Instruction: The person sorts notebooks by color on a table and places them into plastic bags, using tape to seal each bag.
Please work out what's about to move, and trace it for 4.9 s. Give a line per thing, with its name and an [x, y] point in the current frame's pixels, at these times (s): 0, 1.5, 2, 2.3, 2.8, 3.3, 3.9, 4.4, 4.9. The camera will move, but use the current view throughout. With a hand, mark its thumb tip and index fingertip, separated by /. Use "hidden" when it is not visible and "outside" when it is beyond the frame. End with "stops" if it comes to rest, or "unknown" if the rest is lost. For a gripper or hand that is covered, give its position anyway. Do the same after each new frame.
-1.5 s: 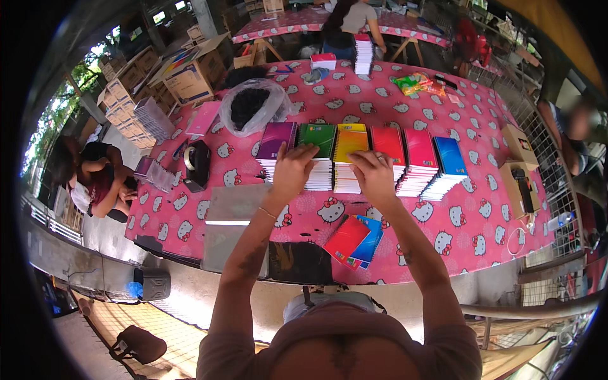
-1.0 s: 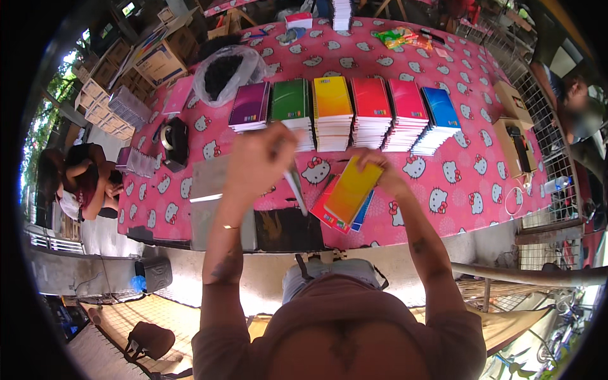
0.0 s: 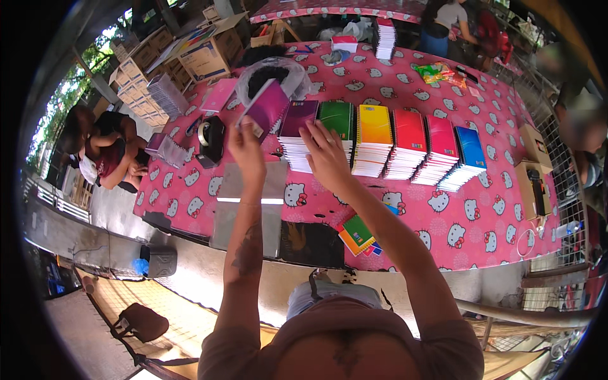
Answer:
purple spiral notebook: [299, 118] [348, 237] hidden hidden hidden hidden hidden hidden hidden
bundle of assorted spiral notebooks: [365, 234] [335, 243] [234, 215] [239, 215] [245, 217] [231, 200] [245, 194] stops
left hand: [246, 120]/[252, 118] [314, 250]/[315, 230] [249, 229]/[238, 200] [251, 232]/[243, 201] [253, 236]/[239, 193] [237, 190]/[236, 184] [237, 183]/[237, 190] [236, 204]/[234, 202] [230, 235]/[231, 232]
right hand: [310, 150]/[302, 134] [347, 227]/[342, 228] [245, 229]/[261, 192] [244, 229]/[262, 203] [246, 225]/[266, 198] [253, 207]/[258, 201] [265, 192]/[274, 201] [274, 212]/[282, 208] [264, 240]/[264, 233]

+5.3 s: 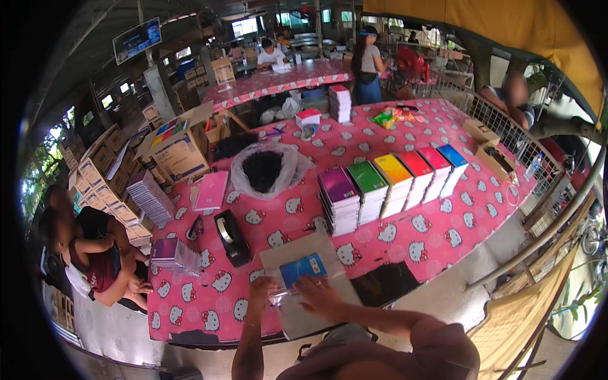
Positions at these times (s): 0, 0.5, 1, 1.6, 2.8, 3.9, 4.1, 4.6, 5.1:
clear plastic wrapper: [302, 283] [306, 280] [297, 276] [289, 260] [297, 255] [291, 295] [296, 291] [290, 273] [285, 254]
left hand: [270, 278]/[273, 279] [308, 246]/[298, 252] [296, 252]/[294, 256] [289, 257]/[287, 254] [292, 257]/[292, 254] [303, 278]/[303, 268] [303, 273]/[302, 263] [298, 262]/[298, 228] [237, 249]/[366, 230]
right hand: [302, 303]/[297, 286] [300, 298]/[295, 281] [304, 301]/[298, 286] [302, 302]/[294, 290] [303, 306]/[293, 292] [309, 289]/[303, 265] [315, 280]/[307, 264] [314, 291]/[311, 275] [318, 293]/[310, 275]

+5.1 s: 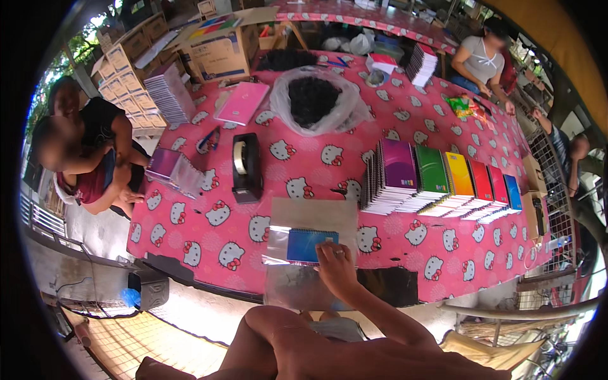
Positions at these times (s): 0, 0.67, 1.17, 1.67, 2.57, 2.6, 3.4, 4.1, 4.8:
clear plastic wrapper: [310, 246] [306, 246] [306, 246] [311, 244] [306, 253] [303, 258] [309, 269] [309, 269] [302, 250]
left hand: outside/[474, 365] [232, 193]/[229, 189] [221, 208]/[221, 208] [309, 245]/[294, 249] [316, 256]/[309, 236] [324, 259]/[317, 240] [351, 304]/[350, 280] [325, 279]/[320, 260] [320, 274]/[321, 260]
right hand: [318, 267]/[320, 247] [317, 273]/[317, 249] [320, 271]/[319, 251] [316, 267]/[315, 247] outside outside unknown

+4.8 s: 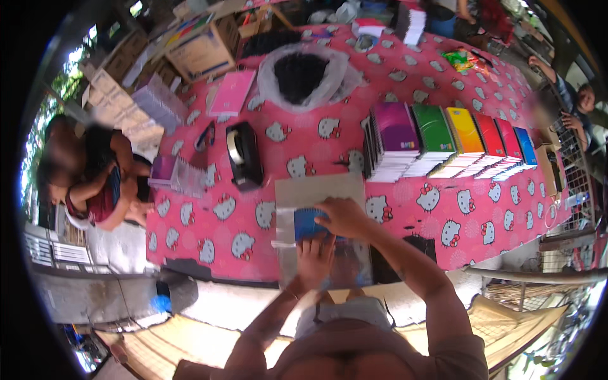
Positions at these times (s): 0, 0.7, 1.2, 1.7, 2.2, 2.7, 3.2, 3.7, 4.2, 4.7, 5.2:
clear plastic wrapper: [313, 226] [321, 217] [322, 229] [323, 226] [321, 218] [324, 218] [317, 219] [319, 234] [321, 218] stops
left hand: [334, 249]/[334, 234] [317, 239]/[306, 205] [243, 165]/[242, 165] [264, 205]/[266, 200] [295, 213]/[299, 209] [326, 212]/[330, 187] [310, 218]/[312, 201] [312, 238]/[315, 227] [316, 211]/[306, 198] [244, 184]/[243, 177] [318, 203]/[318, 196]
right hand: [317, 220]/[320, 205] [330, 234]/[335, 198] [302, 240]/[300, 220] [303, 239]/[307, 218] [331, 221]/[347, 192] [329, 244]/[325, 226] [321, 217]/[318, 203] [329, 237]/[320, 223] [329, 219]/[334, 199] [329, 213]/[333, 198] [331, 206]/[339, 195]

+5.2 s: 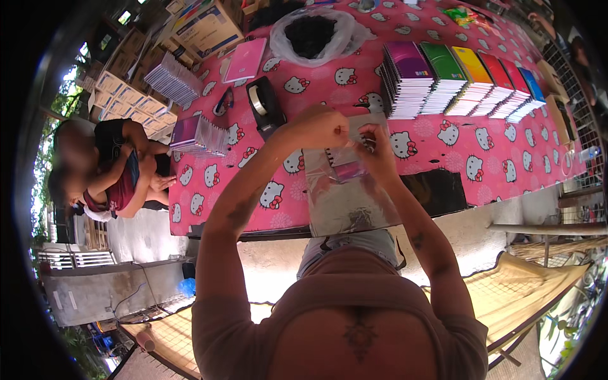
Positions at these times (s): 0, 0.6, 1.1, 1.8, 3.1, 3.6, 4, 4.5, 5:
bundle of assorted spiral notebooks: [348, 161] [346, 156] [360, 170] [361, 174] [339, 171] [358, 170] [360, 173] [359, 176] [361, 183]
clear plastic wrapper: [348, 159] [346, 156] [360, 165] [360, 171] [341, 166] [359, 166] [360, 168] [359, 171] [361, 179]
left hand: [341, 141]/[340, 135] [358, 161]/[346, 125] [345, 167]/[336, 145] [263, 139]/[266, 141] [338, 163]/[341, 161] [369, 162]/[369, 155] [358, 154]/[345, 134] [362, 170]/[361, 147] [363, 174]/[361, 168]
right hand: [354, 144]/[361, 131] [374, 165]/[369, 159] [364, 177]/[364, 148] [344, 185]/[346, 168] [380, 175]/[397, 143] [368, 193]/[364, 171] [379, 161]/[375, 145] [371, 173]/[363, 149] [368, 177]/[365, 159]

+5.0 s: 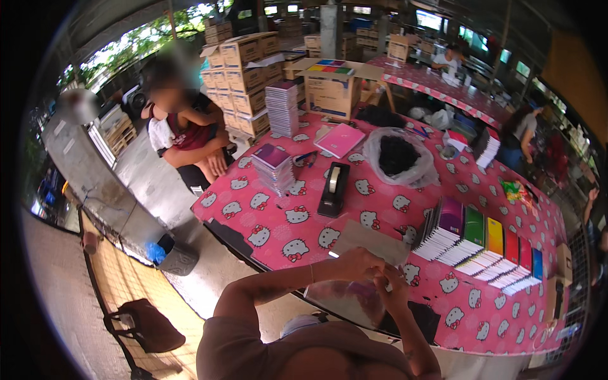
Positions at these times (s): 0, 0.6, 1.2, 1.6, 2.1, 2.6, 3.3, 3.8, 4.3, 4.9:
bundle of assorted spiral notebooks: [369, 283] [366, 283] [372, 278] [374, 277] [374, 277] [369, 273] [320, 194] [279, 83] stops
clear plastic wrapper: [371, 280] [367, 280] [374, 275] [375, 274] [376, 274] [371, 271] [320, 192] [279, 83] stops
strip of clear tape: hidden hidden hidden [328, 192] [340, 217] hidden hidden hidden hidden hidden
left hand: [375, 277]/[376, 272] [365, 279]/[370, 271] [376, 266]/[375, 263] [329, 198]/[327, 199] [334, 212]/[331, 209] [377, 261]/[375, 262] [313, 214]/[305, 195] [274, 78]/[271, 88] [270, 103]/[266, 104] [286, 189]/[266, 182]
right hand: [375, 282]/[382, 268] [374, 281]/[374, 276] [380, 270]/[385, 262] [381, 268]/[386, 262] [384, 267]/[389, 262] [380, 266]/[390, 256] [365, 272]/[378, 256] [353, 279]/[358, 271] [347, 282]/[352, 273] [343, 277]/[343, 270]

